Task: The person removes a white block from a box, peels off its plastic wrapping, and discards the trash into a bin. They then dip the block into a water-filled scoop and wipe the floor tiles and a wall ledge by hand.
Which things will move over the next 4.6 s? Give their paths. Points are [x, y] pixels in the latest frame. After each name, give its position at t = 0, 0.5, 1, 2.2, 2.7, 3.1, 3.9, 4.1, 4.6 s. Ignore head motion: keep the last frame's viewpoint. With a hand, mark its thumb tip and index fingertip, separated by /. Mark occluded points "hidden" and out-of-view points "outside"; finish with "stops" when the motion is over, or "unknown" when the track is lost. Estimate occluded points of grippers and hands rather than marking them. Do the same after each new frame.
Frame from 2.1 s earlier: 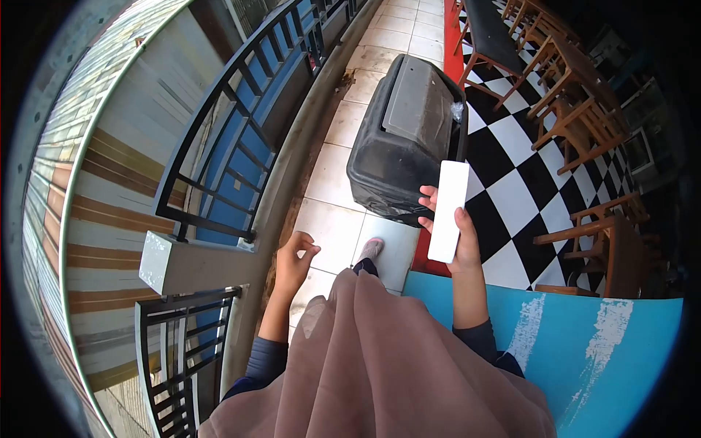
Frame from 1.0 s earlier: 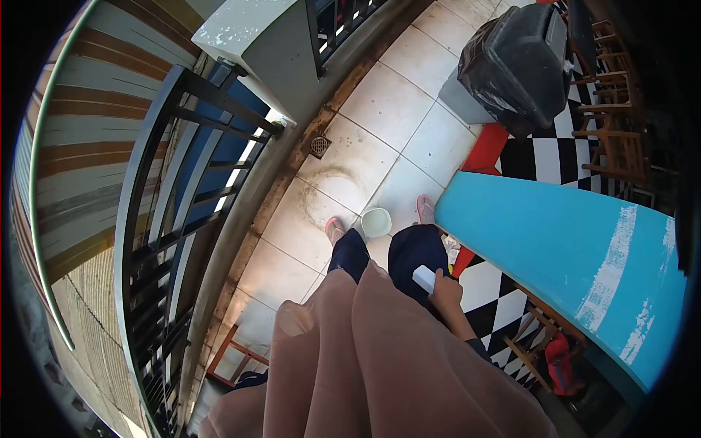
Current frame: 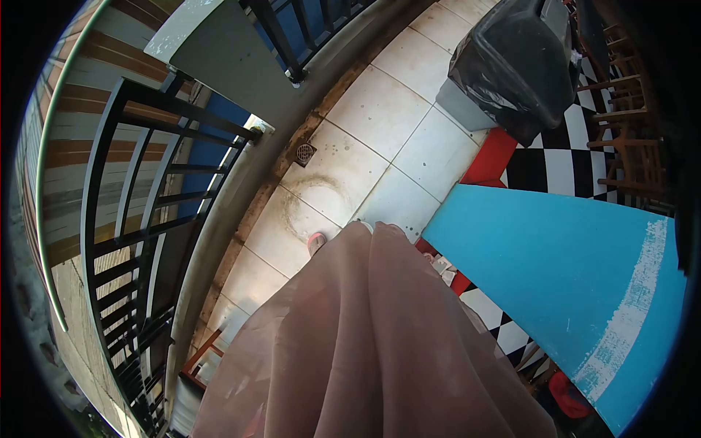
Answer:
white rectangular sponge block: [382, 270] [385, 225] [387, 189] [373, 212] [371, 177] [359, 159] [370, 174] [380, 192] [386, 185]
white plastic water scoop: [355, 237] [355, 237] [355, 237] [367, 220] [362, 188] [348, 171] stops
left hand: [285, 296]/[287, 279] [286, 182]/[271, 161] [337, 274]/[344, 271] [359, 280]/[360, 276] [353, 228]/[356, 225] [334, 204]/[338, 202] [354, 199]/[358, 194] [366, 195]/[368, 192] [376, 174]/[383, 168]
right hand: [401, 320]/[409, 304] [419, 256]/[421, 241] [392, 201]/[396, 188] [377, 219]/[378, 212] [374, 185]/[374, 177] [360, 166]/[363, 158] [365, 185]/[371, 174] [374, 198]/[382, 192] [379, 193]/[382, 188]

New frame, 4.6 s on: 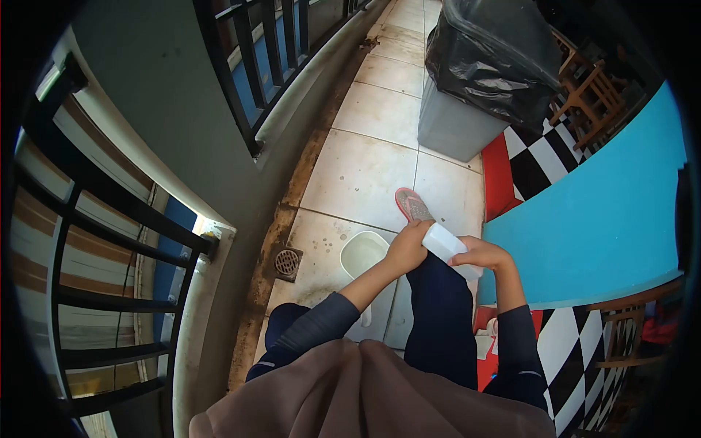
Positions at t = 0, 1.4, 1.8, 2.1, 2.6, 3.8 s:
white rectangular sponge block: [449, 247] [378, 225] [363, 254] [382, 236] [416, 223] [418, 245]
blue scrub brush: hidden hidden hidden hidden [530, 312] [502, 381]
left hand: [426, 237]/[432, 223] [367, 307]/[369, 309] [355, 304]/[355, 298] [386, 251]/[375, 226] [421, 245]/[416, 229] [420, 260]/[413, 246]
right hand: [448, 262]/[442, 255] [394, 223]/[376, 215] [375, 249]/[369, 248] [393, 238]/[382, 223] [498, 280]/[497, 284] [503, 367]/[499, 376]

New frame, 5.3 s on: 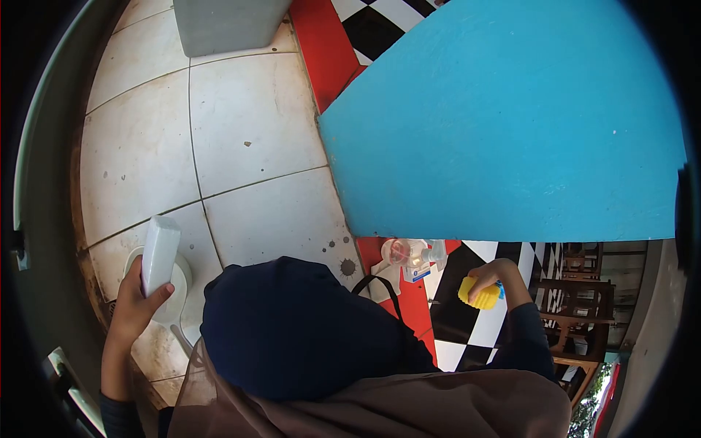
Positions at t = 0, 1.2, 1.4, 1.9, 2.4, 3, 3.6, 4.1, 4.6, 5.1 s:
white rectangular sponge block: [160, 257] [167, 354] [195, 348] [206, 341] [175, 343] [158, 348] [150, 358] [155, 370] [145, 360] [134, 356]
white plastic water scoop: [162, 287] [162, 287] [162, 287] [162, 287] [147, 284] [128, 293] [119, 302] stops
yellow smiley sponge: [479, 292] [62, 262] [81, 244] [127, 228] stops
blue scrub brush: [499, 290] hidden hidden [94, 222] [55, 247] [91, 311] [112, 332] [86, 351] [67, 297] [137, 221]
left hand: [173, 288]/[159, 259] [165, 373]/[167, 348] [192, 370]/[187, 345] [202, 362]/[199, 338] [165, 351]/[164, 339] [154, 360]/[149, 343] [157, 380]/[146, 360] [154, 380]/[153, 354] [144, 372]/[145, 347] [138, 371]/[133, 341]
right hand: [471, 304]/[470, 285] [71, 289]/[53, 241] [88, 267]/[74, 226] [143, 241]/[118, 215] [77, 227]/[75, 205] [116, 306]/[117, 301] [125, 307]/[125, 302] [104, 322]/[94, 312] [78, 267]/[74, 261] [145, 208]/[140, 196]

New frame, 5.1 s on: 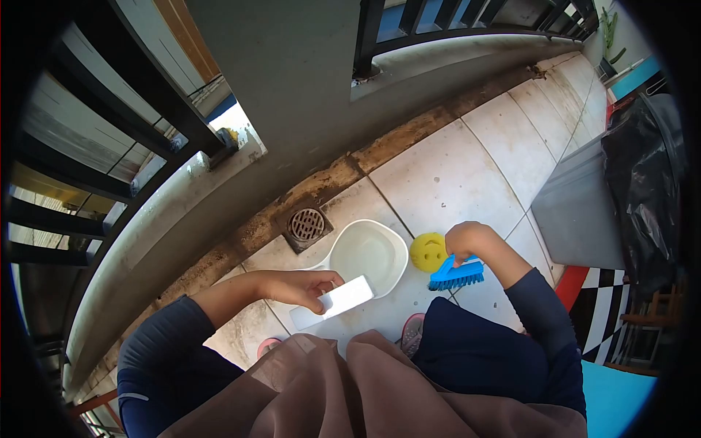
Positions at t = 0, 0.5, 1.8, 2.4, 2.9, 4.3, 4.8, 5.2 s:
white rectangular sponge block: [333, 302] [351, 286] [375, 258] [373, 265] [358, 265] [386, 164] [381, 173] [387, 182]
white plastic water scoop: [368, 258] [368, 258] [368, 258] [368, 258] [363, 266] [354, 278] stops
blue scrub brush: [457, 275] [466, 299] [469, 288] stops
left hand: [324, 315]/[346, 296] [352, 299]/[353, 265] [374, 294]/[373, 275] [318, 313]/[315, 292] [318, 322]/[317, 310] [375, 385]/[391, 363] [390, 431]/[392, 400] [370, 378]/[377, 353]
right hand: [457, 269]/[461, 256] [452, 293]/[461, 285] [394, 259]/[406, 197] [393, 276]/[377, 260] [382, 275]/[366, 258] [405, 175]/[395, 150] [394, 190]/[390, 165] [396, 197]/[395, 172]

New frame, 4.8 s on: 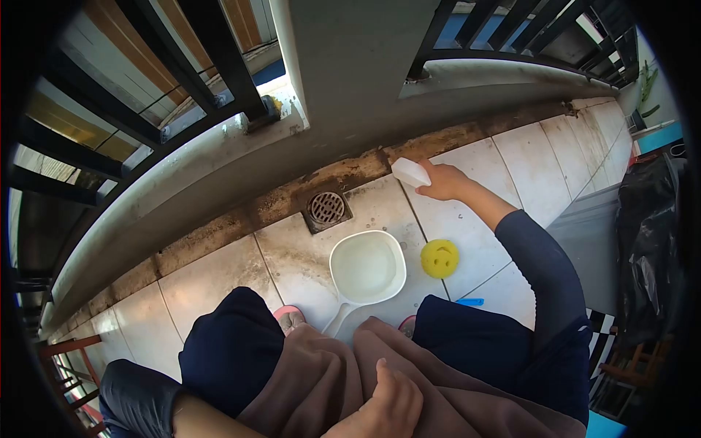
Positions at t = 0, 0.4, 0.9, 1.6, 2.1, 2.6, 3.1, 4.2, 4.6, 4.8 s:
white rectangular sponge block: [412, 173] [414, 183] [405, 176] [403, 175] [409, 185] [408, 181] [404, 176] [409, 187] [408, 186] [401, 175]
left hand: [392, 419]/[399, 389] [380, 364]/[389, 341] [377, 317]/[380, 304] [392, 345]/[397, 335] [369, 333]/[377, 316] [380, 338]/[379, 328] [386, 338]/[384, 330] [372, 338]/[371, 331] stops

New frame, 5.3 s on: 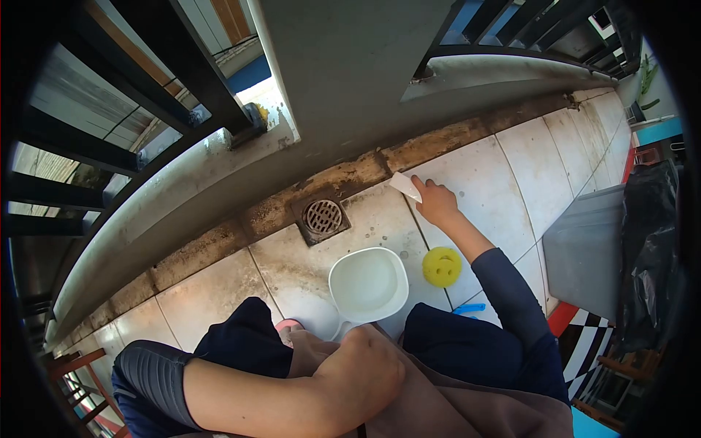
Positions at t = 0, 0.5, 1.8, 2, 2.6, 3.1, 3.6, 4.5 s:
white rectangular sponge block: [406, 187] [417, 175] [383, 195] [396, 188] [390, 191] [374, 197] [396, 186] [384, 200]
left hand: [371, 374]/[370, 363] [373, 384]/[369, 371] [347, 412]/[354, 386] [346, 409]/[343, 390] [351, 417]/[346, 404] [359, 423]/[356, 412] [359, 417]/[355, 408] [358, 418]/[349, 411]
right hand: [421, 204]/[415, 179] [421, 193]/[425, 164] [388, 215]/[392, 185] [393, 208]/[402, 179] [393, 210]/[401, 181] [381, 219]/[382, 188] [398, 207]/[406, 178] [394, 217]/[393, 187]

